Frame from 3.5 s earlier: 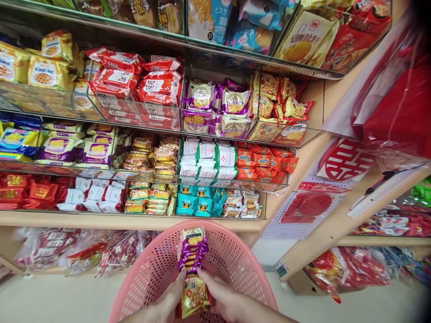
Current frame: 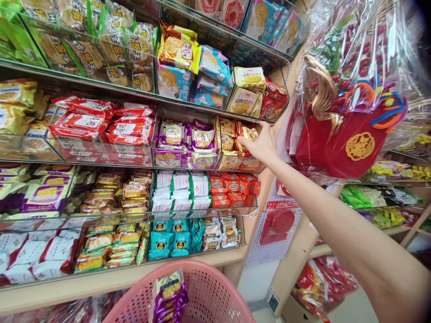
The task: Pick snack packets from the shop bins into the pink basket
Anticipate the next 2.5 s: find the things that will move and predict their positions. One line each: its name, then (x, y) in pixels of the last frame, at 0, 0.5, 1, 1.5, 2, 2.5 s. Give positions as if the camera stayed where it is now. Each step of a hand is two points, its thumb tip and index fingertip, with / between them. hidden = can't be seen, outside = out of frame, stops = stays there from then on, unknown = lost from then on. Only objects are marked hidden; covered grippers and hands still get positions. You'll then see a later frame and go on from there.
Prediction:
gold and red snack packet: (246, 136) (214, 261) outside outside outside outside
right hand: (239, 138)/(259, 123) (209, 280)/(221, 234) outside/(175, 308) outside/(169, 320) outside outside

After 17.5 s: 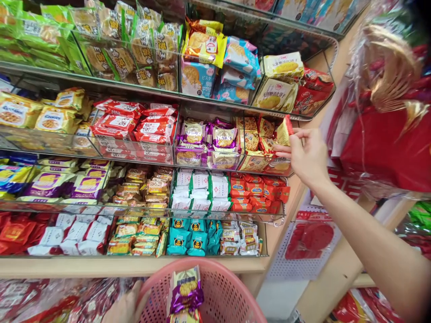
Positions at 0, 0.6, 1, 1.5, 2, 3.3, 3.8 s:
gold and red snack packet: (284, 133) (219, 287) (195, 316) outside outside outside outside
right hand: (290, 136)/(295, 137) (233, 312)/(226, 315) outside (210, 313)/(210, 304) (202, 310)/outside (211, 314)/outside (206, 313)/outside

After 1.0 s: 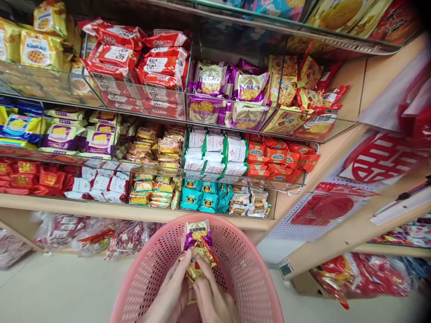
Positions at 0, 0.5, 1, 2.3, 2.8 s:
gold and red snack packet: (204, 254) (189, 262) (198, 263) (195, 258) (196, 260)
left hand: (192, 251)/(203, 247) (190, 252)/(197, 248) (193, 257)/(189, 241) (190, 246)/(208, 260) (187, 247)/(204, 255)
right hand: (199, 288)/(191, 284) (218, 254)/(217, 248) (210, 251)/(213, 262) (217, 254)/(201, 264) (212, 253)/(195, 272)

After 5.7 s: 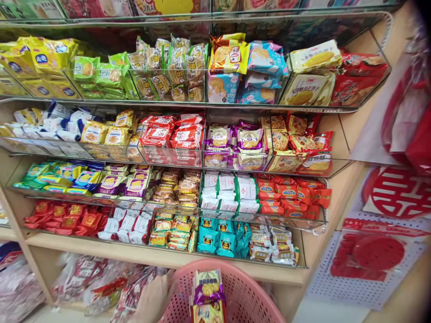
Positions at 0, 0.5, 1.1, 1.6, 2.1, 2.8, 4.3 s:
white and green snack packet: (247, 188) (247, 188) (247, 188) (247, 188) (247, 187) (248, 188) outside
left hand: (172, 279)/(172, 274) (197, 262)/(197, 265) (196, 262)/(196, 263) (195, 263)/(195, 261) stops

